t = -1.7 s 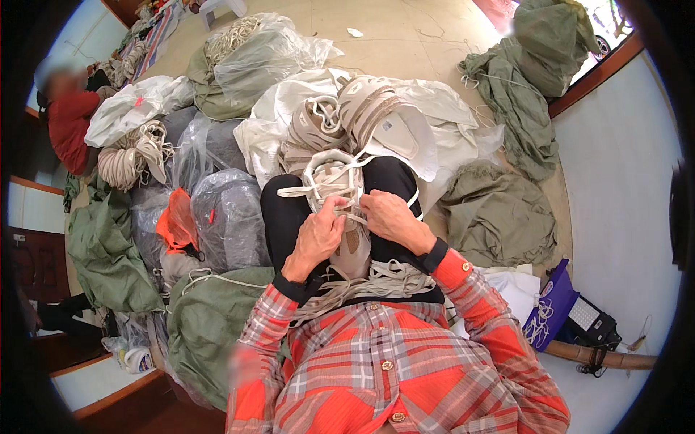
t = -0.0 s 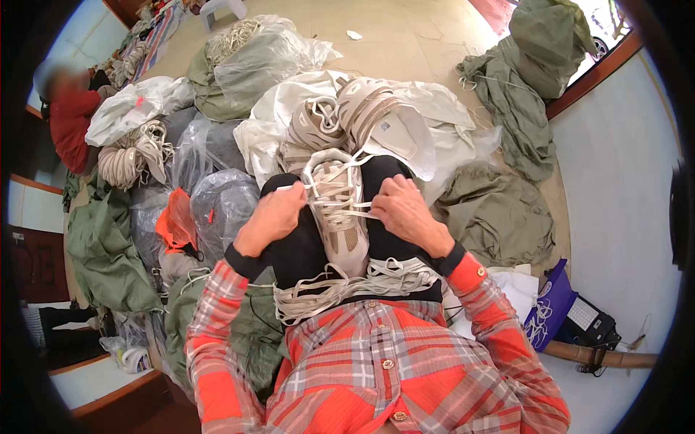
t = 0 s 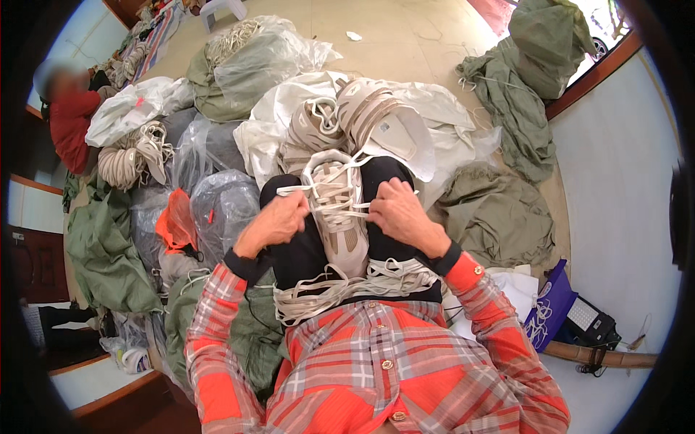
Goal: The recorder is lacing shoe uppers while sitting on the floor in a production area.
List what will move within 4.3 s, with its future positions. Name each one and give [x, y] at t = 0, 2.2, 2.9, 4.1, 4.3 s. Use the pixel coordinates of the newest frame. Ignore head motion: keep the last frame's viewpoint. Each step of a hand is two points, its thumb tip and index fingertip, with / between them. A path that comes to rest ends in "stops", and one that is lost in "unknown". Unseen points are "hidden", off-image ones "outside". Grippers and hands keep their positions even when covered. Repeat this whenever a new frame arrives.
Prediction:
cream flat shoelace: [341, 209] [341, 213] [337, 198] [295, 204] [320, 210]
left hand: [306, 207]/[305, 206] [328, 203]/[325, 210] [324, 202]/[320, 205] [201, 228]/[200, 203] [245, 227]/[246, 211]
right hand: [372, 217]/[377, 212] [349, 228]/[337, 221] [341, 217]/[330, 203] [338, 149]/[335, 155] [442, 123]/[440, 127]

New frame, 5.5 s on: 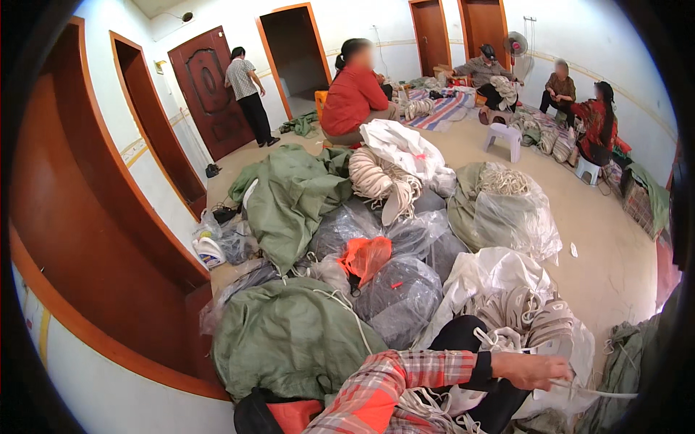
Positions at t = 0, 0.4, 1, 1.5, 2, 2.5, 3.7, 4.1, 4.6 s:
beige shoe upper: [478, 388] [481, 374] [486, 371] stops
cream flat shoelace: [570, 388] [527, 380] [481, 328] [473, 354] [486, 369] [483, 367] [498, 367] [494, 361] [498, 367]
left hand: [546, 391]/[552, 383] [504, 377]/[500, 376] [451, 181]/[464, 188] [439, 315]/[439, 315] [485, 359]/[481, 356] [484, 359]/[483, 358] [477, 374]/[475, 375] [455, 351]/[456, 354] [474, 342]/[478, 337]

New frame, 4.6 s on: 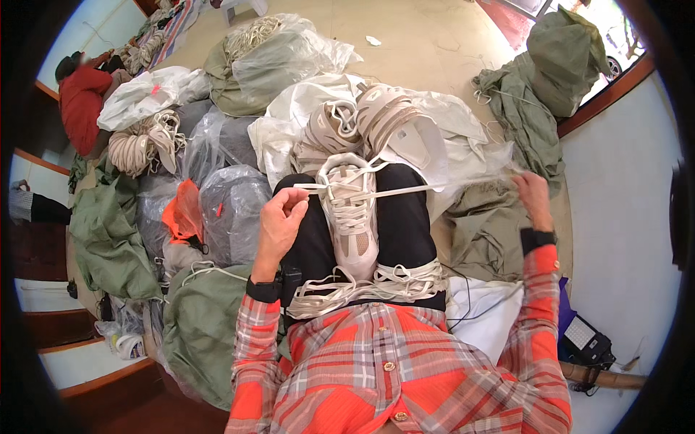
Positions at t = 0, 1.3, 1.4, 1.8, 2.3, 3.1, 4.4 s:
cream flat shoelace: [364, 197] [371, 209] [372, 201] [373, 196] [370, 198] [340, 192] [328, 194]
left hand: [305, 203]/[305, 194] [363, 199]/[368, 189] [361, 202]/[370, 190] [361, 195]/[369, 194] [361, 189]/[355, 197] [306, 179]/[299, 182] [103, 196]/[105, 198]
right hand: [515, 175]/[520, 180] [380, 200]/[385, 201] [384, 190]/[388, 193] [387, 185]/[387, 190] [383, 194]/[385, 196] [371, 193]/[377, 190] [368, 193]/[369, 191]

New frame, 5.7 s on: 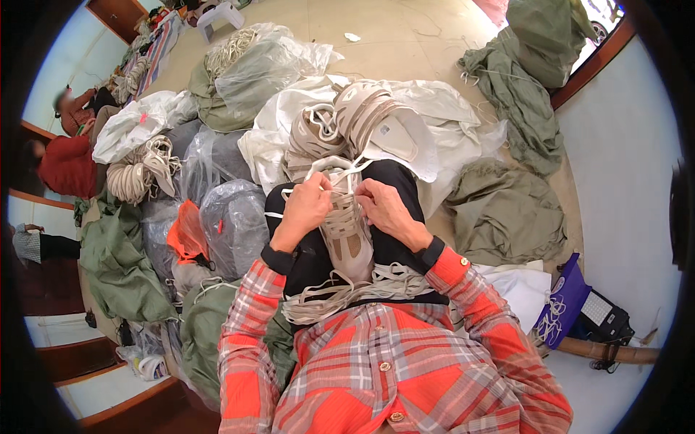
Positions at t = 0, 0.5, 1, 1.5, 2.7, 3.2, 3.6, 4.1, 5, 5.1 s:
cream flat shoelace: [341, 203] [340, 204] [316, 199] [282, 229] [328, 214] [330, 209] [330, 208] [331, 207] [349, 186] [344, 188]
left hand: [326, 188]/[320, 188] [326, 186]/[320, 186] [270, 208]/[265, 212] [191, 284]/[190, 285] [311, 203]/[309, 205] [315, 200]/[310, 203] [318, 200]/[313, 204] [312, 206]/[309, 211] [320, 201]/[319, 185] [312, 203]/[310, 186]
right hand: [360, 198]/[360, 196] [356, 201]/[359, 199] [341, 193]/[342, 188] [335, 204]/[341, 207] [335, 204]/[337, 202] [332, 192]/[335, 193] [330, 196]/[327, 203] [338, 194]/[340, 192] [532, 109]/[527, 103] [531, 108]/[523, 100]

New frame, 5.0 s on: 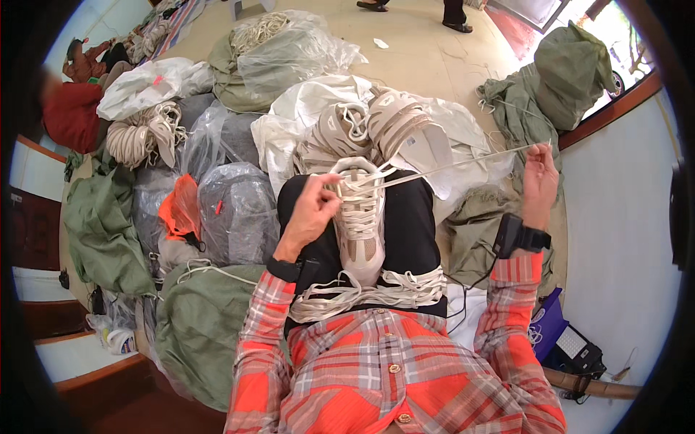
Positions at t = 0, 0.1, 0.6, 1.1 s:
cream flat shoelace: [371, 191] [367, 191] [404, 203] [366, 211]
left hand: [337, 201]/[339, 184] [329, 201]/[330, 184] [379, 215]/[382, 212] [357, 194]/[356, 186]
right hand: [551, 149]/[547, 142] [551, 148]/[545, 138] [531, 159]/[523, 156] [392, 192]/[390, 190]

